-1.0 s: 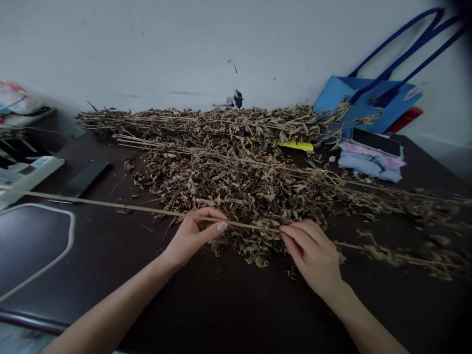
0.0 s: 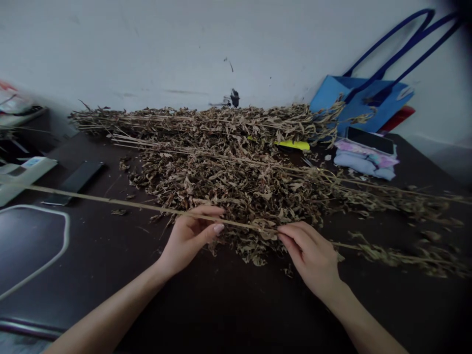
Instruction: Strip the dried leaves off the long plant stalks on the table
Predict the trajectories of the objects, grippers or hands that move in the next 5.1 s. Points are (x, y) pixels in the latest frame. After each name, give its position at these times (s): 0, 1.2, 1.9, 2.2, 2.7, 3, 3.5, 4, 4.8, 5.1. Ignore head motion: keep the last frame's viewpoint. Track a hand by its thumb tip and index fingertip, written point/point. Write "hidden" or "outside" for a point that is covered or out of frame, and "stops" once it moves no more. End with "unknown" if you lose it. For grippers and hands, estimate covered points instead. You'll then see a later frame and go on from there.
long dried plant stalk: (229, 222) (221, 209) (216, 203) (215, 208) (215, 208) (215, 207) (216, 203) (216, 210) (215, 215) (215, 217)
left hand: (224, 226)/(224, 213) (205, 206)/(207, 203) (198, 200)/(201, 193) (205, 205)/(205, 199) (208, 209)/(207, 202) (207, 209)/(207, 193) (209, 212)/(206, 193) (205, 205)/(204, 212) (217, 216)/(221, 212) (218, 216)/(219, 234)
right hand: (284, 236)/(278, 231) (314, 226)/(306, 206) (302, 227)/(298, 224) (293, 231)/(288, 228) (293, 231)/(286, 229) (294, 230)/(288, 228) (297, 229)/(291, 227) (294, 231)/(287, 228) (289, 234)/(281, 234) (288, 235)/(281, 234)

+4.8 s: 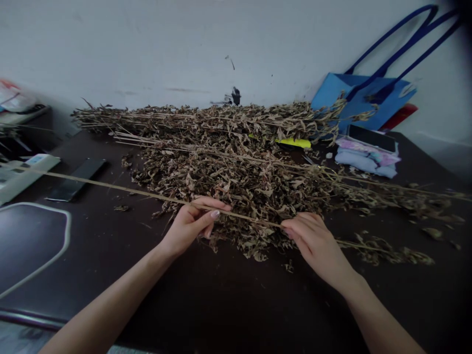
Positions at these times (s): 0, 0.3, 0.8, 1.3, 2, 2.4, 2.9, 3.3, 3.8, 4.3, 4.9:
long dried plant stalk: (217, 210) (217, 212) (219, 202) (215, 211) (212, 223) (227, 202) (234, 196) (244, 186) (229, 198) (209, 228) (198, 215)
left hand: (219, 211)/(223, 207) (220, 211)/(221, 229) (218, 213)/(222, 206) (226, 217)/(233, 210) (234, 232)/(235, 240) (222, 220)/(221, 201) (240, 244)/(250, 220) (238, 230)/(250, 207) (258, 245)/(267, 223) (246, 242)/(248, 227) (226, 218)/(225, 222)
right hand: (290, 229)/(282, 229) (289, 230)/(282, 229) (293, 226)/(288, 224) (279, 233)/(274, 231) (269, 240)/(263, 239) (294, 230)/(289, 228) (303, 227)/(298, 226) (312, 224)/(306, 221) (300, 228)/(294, 227) (270, 248)/(263, 245) (334, 234)/(322, 226)

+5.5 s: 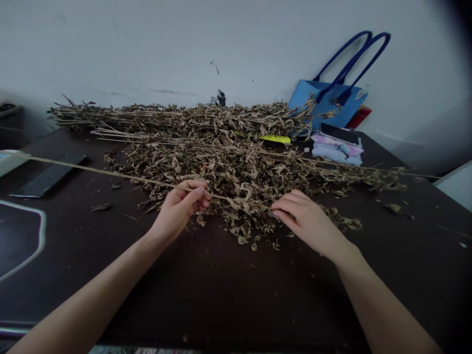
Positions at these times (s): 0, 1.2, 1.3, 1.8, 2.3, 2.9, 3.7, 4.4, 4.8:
left hand: (203, 189)/(205, 187) (200, 186)/(201, 186) (202, 187)/(204, 188) (217, 201)/(213, 210) (220, 206)/(218, 208) (218, 202)/(209, 216) (218, 203)/(212, 214) (215, 204)/(207, 217) (219, 210)/(218, 202)
right hand: (275, 211)/(272, 213) (261, 211)/(258, 214) (258, 213)/(255, 216) stops

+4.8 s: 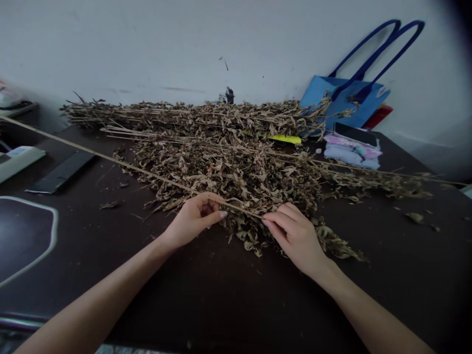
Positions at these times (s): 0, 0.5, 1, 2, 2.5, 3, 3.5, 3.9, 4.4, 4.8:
long dried plant stalk: (190, 190) (192, 194) (191, 198) (188, 198) (189, 199) (185, 210) (190, 203) (190, 205) (188, 213) (187, 218)
left hand: (226, 214)/(226, 204) (233, 216)/(234, 206) (232, 215)/(230, 229) (228, 213)/(227, 228) (227, 213)/(226, 228) (220, 205)/(221, 212) (226, 211)/(224, 196) (241, 227)/(245, 220) (243, 228)/(251, 226) (242, 228)/(251, 229)
right hand: (269, 221)/(262, 223) (265, 228)/(256, 226) (262, 228)/(255, 229) (263, 227)/(257, 229) (263, 227)/(257, 228) (259, 233)/(253, 235) (266, 226)/(259, 226) (263, 233)/(254, 233) stops

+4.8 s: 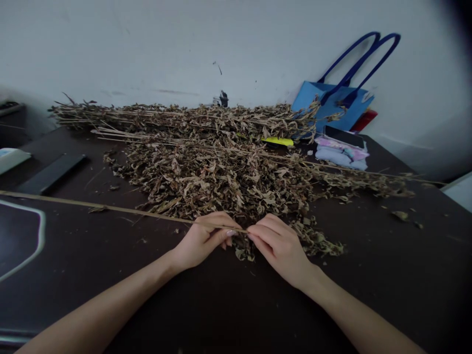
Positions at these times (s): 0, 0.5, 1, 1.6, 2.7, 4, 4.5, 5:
long dried plant stalk: (178, 220) (178, 219) (177, 213) (192, 203) (196, 194) (176, 202) (173, 197) (173, 197)
left hand: (234, 229)/(243, 231) (236, 230)/(243, 233) (234, 230)/(234, 239) (227, 226)/(228, 231) (233, 227)/(243, 209) (219, 210)/(219, 216) (214, 208)/(216, 214) (218, 211)/(217, 218)
right hand: (254, 235)/(247, 237) (252, 236)/(246, 240) (251, 237)/(244, 238) (260, 226)/(254, 228) (267, 223)/(261, 223) (287, 211)/(278, 208) (286, 215)/(280, 216) (273, 226)/(262, 218)

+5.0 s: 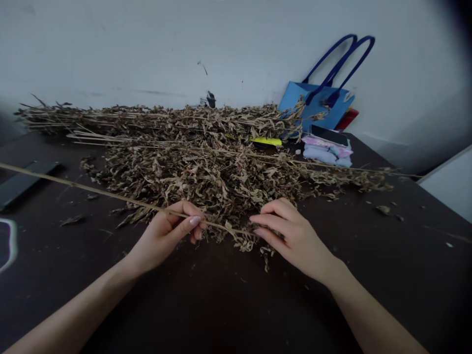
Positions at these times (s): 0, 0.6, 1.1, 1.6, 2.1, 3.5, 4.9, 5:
long dried plant stalk: (151, 206) (153, 214) (150, 213) (152, 216) (155, 225) (138, 190) (148, 202) (148, 202)
left hand: (202, 218)/(201, 226) (208, 227)/(211, 237) (206, 228)/(210, 238) (208, 229)/(212, 238) (210, 236)/(214, 245) (185, 198)/(186, 202) (211, 223)/(215, 219) (211, 224)/(214, 220)
right hand: (260, 230)/(250, 223) (238, 240)/(228, 233) (234, 232)/(226, 239) (235, 230)/(228, 234) (231, 232)/(226, 242) (269, 220)/(263, 222) (251, 227)/(249, 234) (252, 227)/(249, 234)

